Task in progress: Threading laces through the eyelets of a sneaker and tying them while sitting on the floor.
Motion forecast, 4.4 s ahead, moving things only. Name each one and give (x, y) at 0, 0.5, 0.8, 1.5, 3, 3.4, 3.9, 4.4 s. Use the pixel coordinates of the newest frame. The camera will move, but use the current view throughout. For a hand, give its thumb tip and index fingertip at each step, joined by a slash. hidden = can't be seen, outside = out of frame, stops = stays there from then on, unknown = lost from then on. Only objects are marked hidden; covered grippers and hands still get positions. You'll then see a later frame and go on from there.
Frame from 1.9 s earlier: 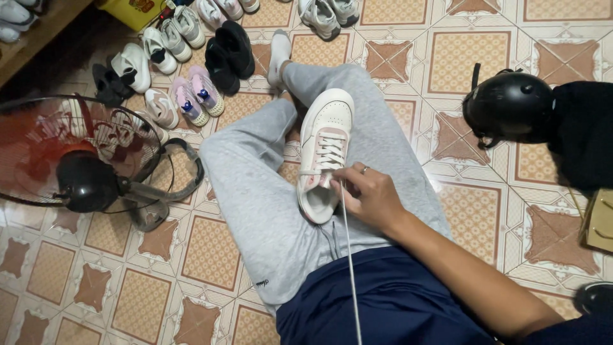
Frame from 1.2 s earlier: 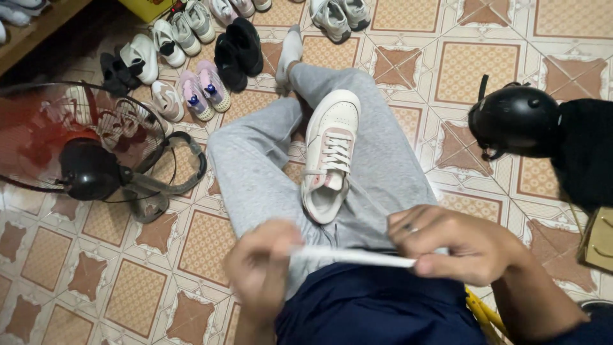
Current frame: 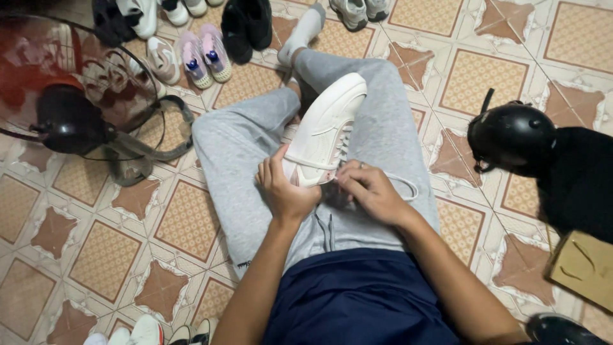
white sneaker with pink trim: (324, 132) (325, 135) (323, 137) (296, 123) (301, 118) (302, 120) (288, 109) (265, 108)
white shoelace: (340, 165) (338, 168) (334, 167) (314, 152) (313, 145) (314, 155) (313, 156) (317, 148)
left hand: (311, 174)/(291, 145) (313, 171)/(291, 146) (313, 168)/(291, 146) (295, 165)/(266, 149) (304, 163)/(270, 152) (298, 158)/(266, 150) (278, 150)/(257, 150) (268, 153)/(249, 147)
right hand: (337, 180)/(343, 199) (337, 175)/(343, 196) (333, 176)/(336, 189) (316, 162)/(311, 165) (325, 166)/(327, 168) (343, 178)/(341, 178) (371, 183)/(371, 185) (423, 185)/(423, 181)

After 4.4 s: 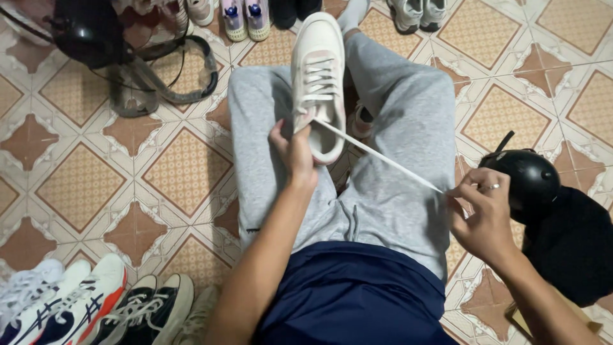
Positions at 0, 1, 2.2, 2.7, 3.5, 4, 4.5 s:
white sneaker with pink trim: (319, 84) (379, 108) (364, 112) (360, 139) (363, 119) (382, 133) (372, 144)
white shoelace: (352, 140) (381, 162) (358, 159) (365, 155) (368, 157) (370, 190) (347, 173)
left hand: (305, 130)/(284, 119) (350, 158)/(330, 135) (347, 154)/(332, 120) (337, 148)/(326, 159) (386, 174)/(372, 212) (350, 215)/(351, 239) (354, 146)/(356, 134)
right hand: (449, 203)/(450, 199) (367, 172)/(373, 166) (367, 184)/(366, 186) (374, 178)/(373, 183) (347, 182)/(346, 153) (364, 216)/(353, 181) (356, 260)/(332, 236)

